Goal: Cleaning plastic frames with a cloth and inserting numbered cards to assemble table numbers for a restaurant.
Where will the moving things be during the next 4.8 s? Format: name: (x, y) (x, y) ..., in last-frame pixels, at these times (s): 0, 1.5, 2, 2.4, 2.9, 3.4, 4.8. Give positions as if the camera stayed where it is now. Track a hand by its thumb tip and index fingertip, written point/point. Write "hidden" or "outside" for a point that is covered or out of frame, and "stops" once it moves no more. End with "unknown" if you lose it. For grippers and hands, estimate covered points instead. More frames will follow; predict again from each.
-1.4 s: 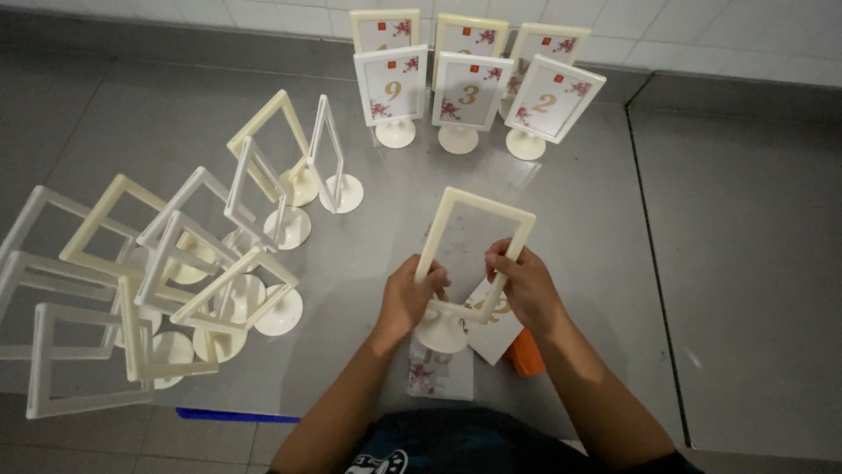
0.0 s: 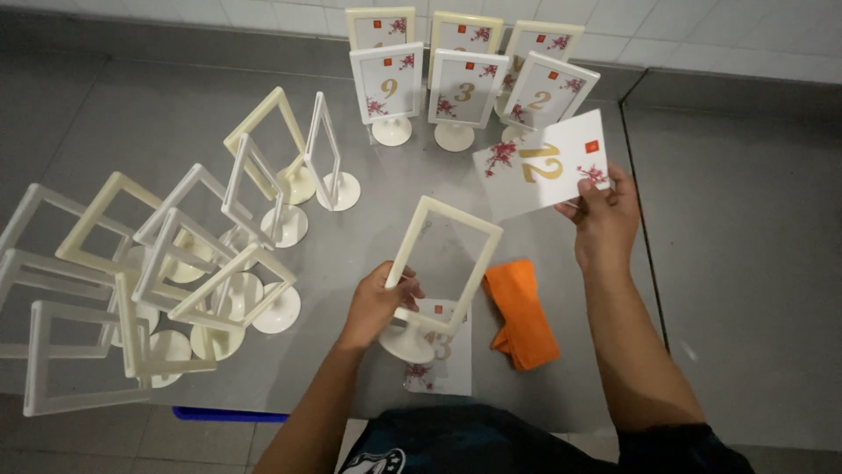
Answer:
cream plastic frame stand: (443, 267) (459, 270) (460, 269) (468, 263) (463, 233) (463, 235) (485, 196)
number 12 card: (542, 165) (491, 212) (487, 218) (473, 239) (459, 218) (462, 236) (484, 197)
left hand: (413, 282)/(415, 279) (429, 284)/(430, 283) (428, 280)/(430, 279) (435, 277)/(438, 275) (430, 245)/(432, 239) (436, 246)/(434, 240) (454, 249)/(441, 213)
right hand: (585, 180)/(597, 164) (533, 195)/(532, 175) (530, 201)/(530, 179) (521, 213)/(517, 202) (483, 242)/(478, 227) (480, 246)/(476, 240) (508, 219)/(508, 215)

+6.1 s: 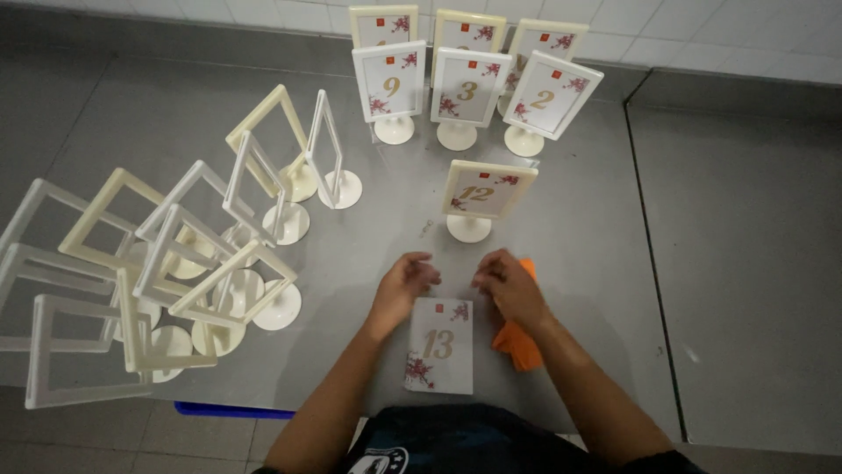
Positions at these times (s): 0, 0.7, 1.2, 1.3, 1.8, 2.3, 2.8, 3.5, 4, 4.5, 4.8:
orange cloth: (521, 329) (513, 301) (554, 269) (544, 268) (480, 263) (449, 266) (525, 240) (496, 228) (486, 251) (467, 262) (465, 268)
left hand: (432, 266)/(433, 254) (422, 251)/(477, 251) (407, 243)/(466, 239) (408, 244)/(467, 239) (412, 248)/(465, 242) (421, 247)/(469, 237) (408, 241)/(460, 231) (411, 244)/(460, 240) (408, 240)/(459, 232) (411, 239)/(460, 230) (414, 234)/(465, 224)
right hand: (479, 275)/(481, 269) (492, 317)/(502, 289) (555, 271)/(566, 239) (532, 277)/(543, 242) (485, 283)/(475, 261) (453, 293)/(435, 271) (534, 252)/(530, 222) (493, 263)/(496, 230) (485, 282)/(481, 251) (465, 289)/(464, 270) (467, 298)/(463, 284)

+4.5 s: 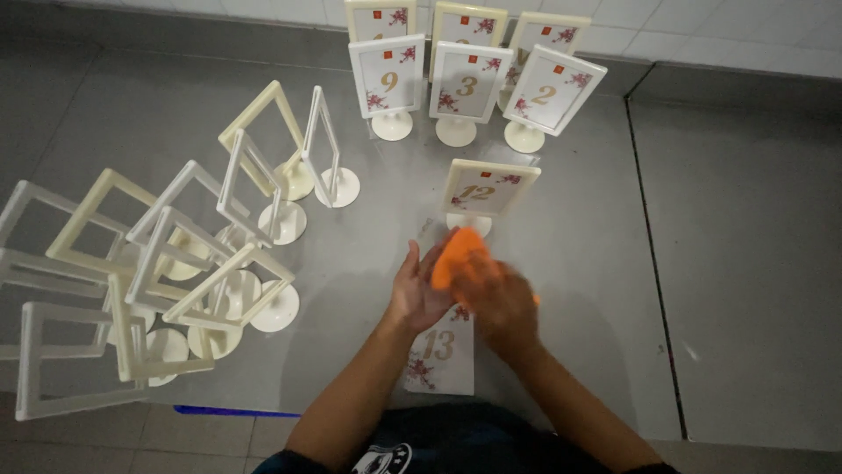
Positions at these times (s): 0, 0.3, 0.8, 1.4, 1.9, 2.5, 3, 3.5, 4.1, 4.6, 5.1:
orange cloth: (466, 263) (463, 270) (472, 264) (471, 265) (470, 269) (482, 257) (490, 247) (490, 253) (486, 234) (521, 252) (527, 291)
clear plastic sheet: (445, 266) (444, 264) (442, 261) (443, 262) (441, 263) (449, 259) (454, 255) (450, 255) (451, 260) (453, 267) (460, 259)
left hand: (409, 238)/(458, 229) (411, 234)/(463, 223) (408, 233)/(457, 224) (407, 231)/(457, 223) (407, 233)/(456, 223) (412, 231)/(464, 220) (421, 226)/(470, 219) (416, 226)/(464, 219) (424, 237)/(474, 235) (417, 236)/(466, 232) (425, 226)/(468, 218)
right hand: (464, 290)/(463, 270) (466, 298)/(462, 285) (476, 287)/(470, 268) (476, 291)/(469, 272) (480, 307)/(468, 270) (489, 293)/(480, 258) (504, 283)/(489, 247) (498, 293)/(491, 254) (496, 268)/(489, 232) (524, 281)/(522, 245) (506, 293)/(524, 259)

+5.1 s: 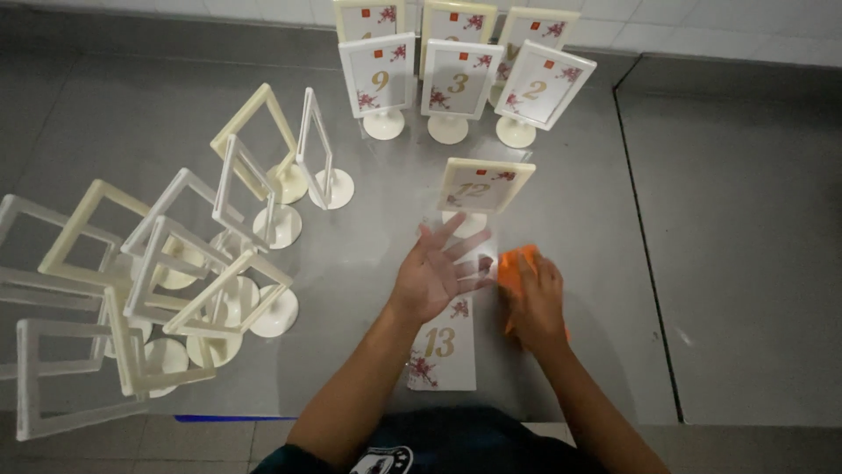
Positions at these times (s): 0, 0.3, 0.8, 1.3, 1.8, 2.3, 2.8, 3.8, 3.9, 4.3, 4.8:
orange cloth: (525, 283) (537, 291) (537, 291) (524, 282) (530, 246) (479, 224) (478, 228) (473, 250) (482, 248) (454, 239) (436, 243)
left hand: (421, 223)/(464, 213) (433, 222)/(468, 211) (423, 226)/(460, 210) (405, 214)/(462, 204) (413, 216)/(466, 209) (426, 222)/(480, 223) (420, 222)/(469, 213) (408, 219)/(459, 207) (407, 216)/(460, 204) (422, 223)/(477, 211) (437, 230)/(475, 218)
right hand: (504, 286)/(520, 251) (491, 289)/(502, 254) (472, 300)/(470, 280) (503, 296)/(514, 265) (548, 238)/(543, 213) (482, 252)/(477, 221) (477, 257)/(470, 231) (478, 286)/(466, 263) (490, 282)/(474, 257) (461, 269)/(451, 245) (452, 279)/(436, 254)

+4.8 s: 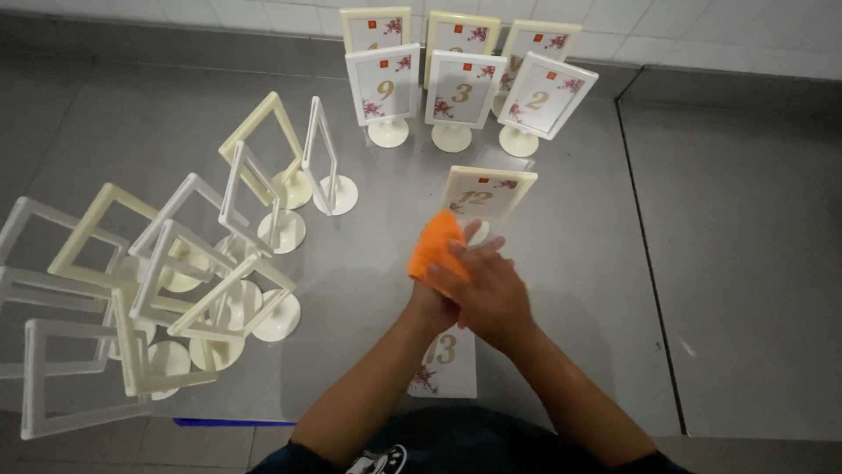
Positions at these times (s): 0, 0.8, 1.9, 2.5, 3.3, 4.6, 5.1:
cream plastic frame stand: (487, 196) (487, 196) (487, 196) (487, 196) (487, 196) (482, 200) (464, 236)
number 12 card: (484, 198) (484, 198) (484, 198) (484, 198) (484, 198) (480, 201) (460, 237)
orange cloth: (439, 250) (471, 230) (461, 255) (461, 262) (512, 285) (510, 306) (510, 306)
clear plastic sheet: (450, 266) (454, 265) (443, 261) (442, 263) (443, 265) (507, 272) (498, 288)
left hand: (440, 238)/(478, 226) (420, 234)/(469, 232) (403, 224)/(449, 211) (406, 230)/(452, 216) (430, 246)/(447, 225) (450, 224)/(439, 190) (412, 228)/(419, 224)
right hand: (455, 286)/(440, 261) (475, 261)/(466, 237) (462, 292)/(456, 267) (472, 291)/(457, 271) (504, 278)/(518, 269) (506, 233)/(518, 198) (489, 250)/(482, 236)

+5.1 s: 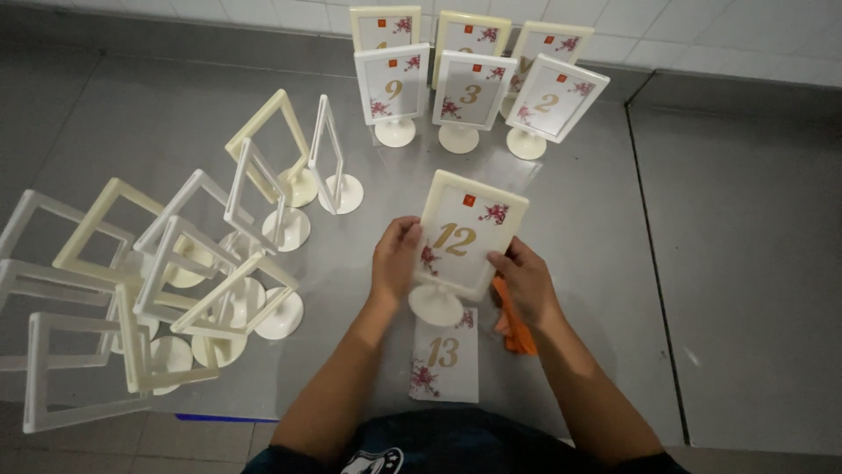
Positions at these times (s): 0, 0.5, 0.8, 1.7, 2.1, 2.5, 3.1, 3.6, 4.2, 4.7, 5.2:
cream plastic frame stand: (467, 237) (470, 241) (472, 245) (477, 251) (456, 244) (445, 245) (443, 266) (452, 278) (456, 279) (458, 269) (462, 231)
number 12 card: (463, 238) (466, 242) (468, 238) (480, 232) (459, 223) (449, 222) (452, 242) (465, 255) (469, 255) (464, 259) (460, 229)
clear plastic sheet: (500, 290) (499, 292) (500, 291) (508, 293) (516, 289) (559, 235) (539, 205) (519, 215) (495, 232) (472, 250) (462, 229)
left hand: (415, 228)/(422, 224) (423, 239)/(431, 255) (425, 242)/(433, 260) (443, 258)/(444, 257) (427, 251)/(428, 254) (418, 257)/(417, 255) (414, 264)/(417, 266) (419, 273)/(424, 276) (428, 272)/(429, 277) (432, 264)/(436, 269) (433, 241)/(432, 232)
right hand: (492, 251)/(485, 237) (485, 255)/(482, 242) (487, 255)/(482, 241) (502, 243)/(496, 233) (539, 281)/(554, 267) (594, 231)/(605, 225) (585, 200)/(597, 187) (571, 200)/(570, 185) (530, 229)/(525, 205) (516, 228)/(516, 219) (483, 237)/(481, 222)

